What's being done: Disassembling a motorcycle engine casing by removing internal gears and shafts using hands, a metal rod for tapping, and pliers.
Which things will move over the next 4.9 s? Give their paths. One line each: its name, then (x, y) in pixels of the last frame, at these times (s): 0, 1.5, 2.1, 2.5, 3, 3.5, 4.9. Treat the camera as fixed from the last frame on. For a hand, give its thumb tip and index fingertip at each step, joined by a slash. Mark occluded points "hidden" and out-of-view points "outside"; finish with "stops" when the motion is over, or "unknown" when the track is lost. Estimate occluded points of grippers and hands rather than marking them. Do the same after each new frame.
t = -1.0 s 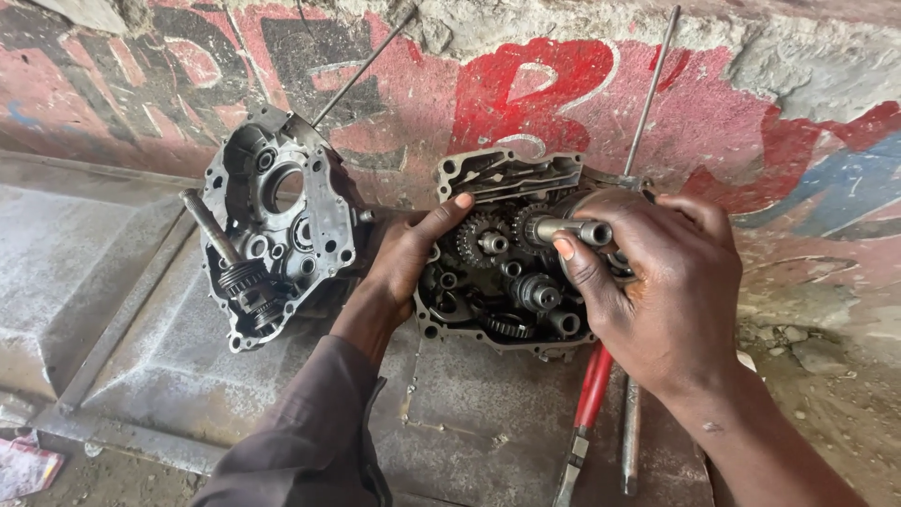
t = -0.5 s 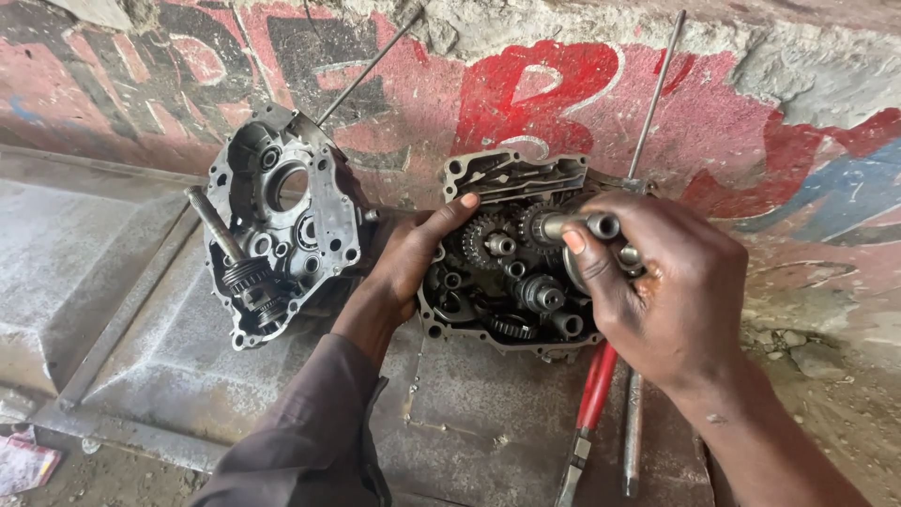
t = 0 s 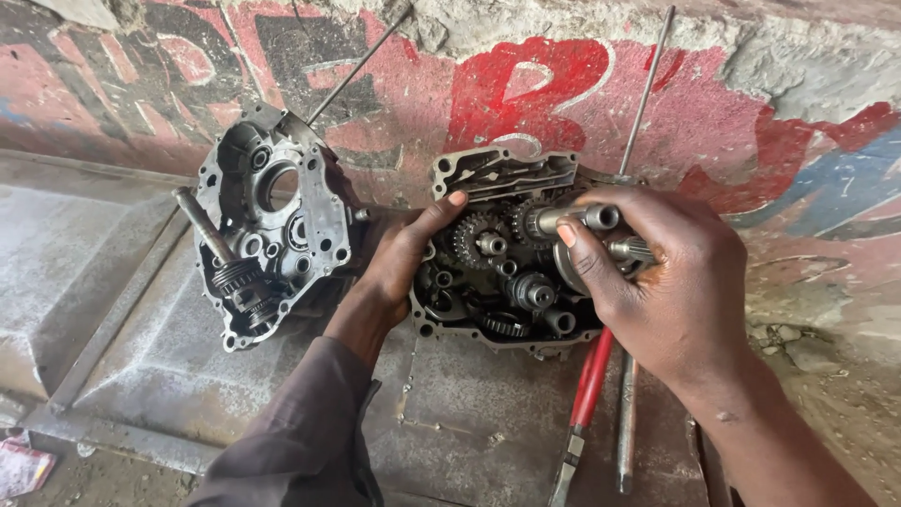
hollow steel transmission shaft with gears: (563, 221) (571, 232) (569, 238) (568, 237) (560, 245) (560, 274) (551, 270)
left hand: (460, 197)/(464, 202) (464, 194)/(467, 222) (472, 199)/(450, 236) (469, 199)/(460, 229) (466, 197)/(477, 219) (463, 195)/(486, 214) (451, 192)/(442, 199)
right hand: (565, 222)/(573, 207) (462, 271)/(473, 212) (466, 269)/(476, 208) (464, 268)/(475, 211) (468, 271)/(481, 211) (472, 305)/(477, 262) (529, 282)/(538, 254)

